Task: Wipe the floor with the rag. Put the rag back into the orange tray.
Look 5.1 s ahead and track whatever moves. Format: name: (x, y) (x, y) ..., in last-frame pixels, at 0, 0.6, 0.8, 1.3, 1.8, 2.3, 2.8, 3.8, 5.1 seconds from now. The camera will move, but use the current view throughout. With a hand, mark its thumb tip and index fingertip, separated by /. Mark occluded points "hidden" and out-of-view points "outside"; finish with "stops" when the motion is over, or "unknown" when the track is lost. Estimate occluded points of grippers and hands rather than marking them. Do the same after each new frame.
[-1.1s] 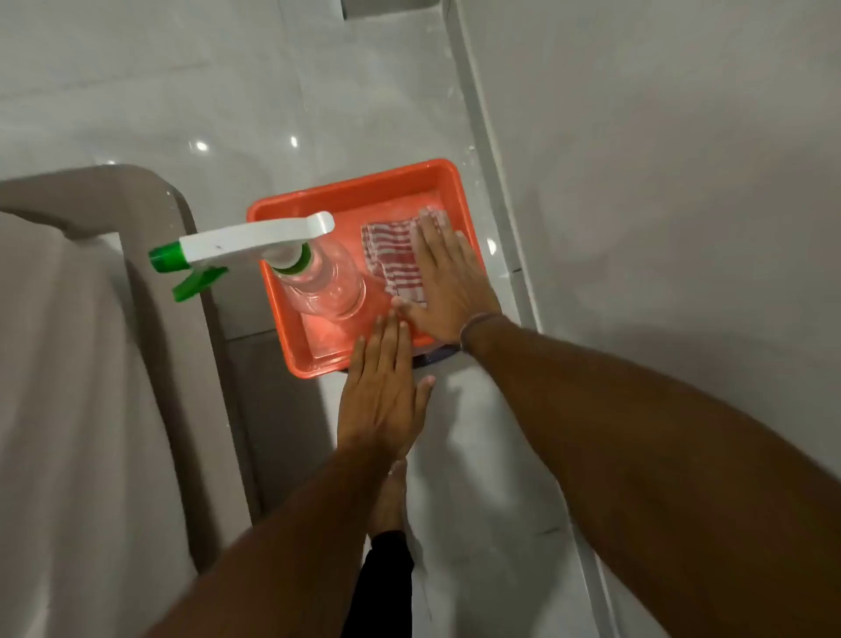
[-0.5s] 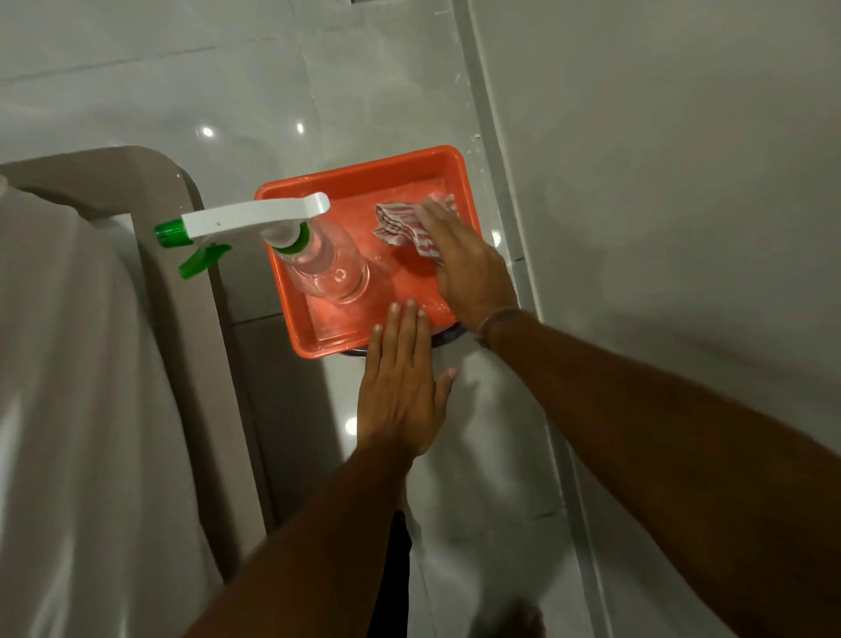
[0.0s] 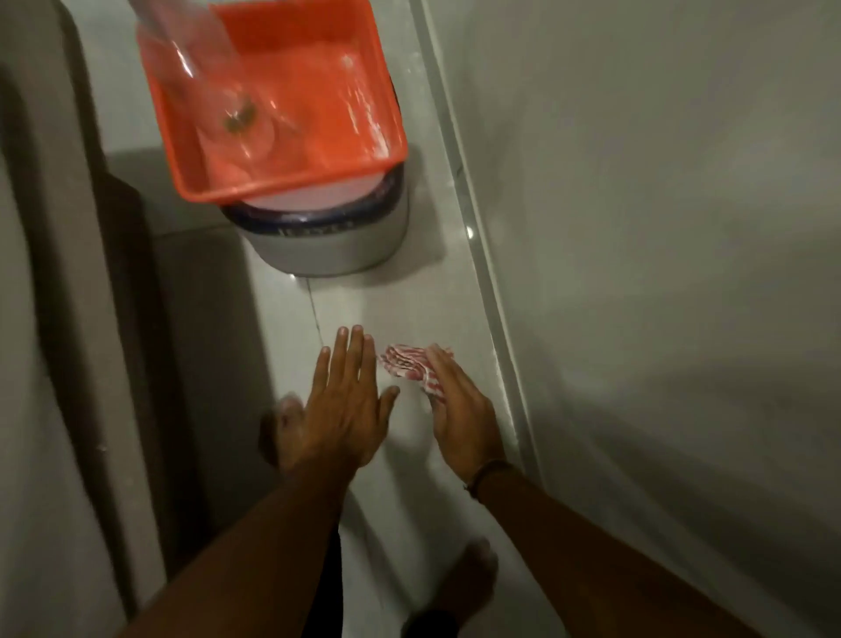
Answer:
red and white striped rag: (413, 367) (451, 351) (451, 336) (469, 367) (498, 490) (467, 363) (458, 323) (459, 325) (495, 370)
left hand: (398, 383)/(367, 337) (412, 408)/(387, 373) (411, 407)/(388, 373) (408, 408)/(385, 374) (407, 408)/(385, 373) (407, 409)/(386, 375) (407, 409)/(388, 375) (408, 410)/(386, 376) (370, 496)/(309, 405)
right hand: (432, 391)/(431, 350) (434, 373)/(452, 340) (441, 353)/(453, 321) (464, 386)/(478, 358) (495, 504)/(508, 478) (464, 376)/(477, 350) (457, 348)/(472, 321) (448, 336)/(470, 309) (499, 383)/(470, 354)

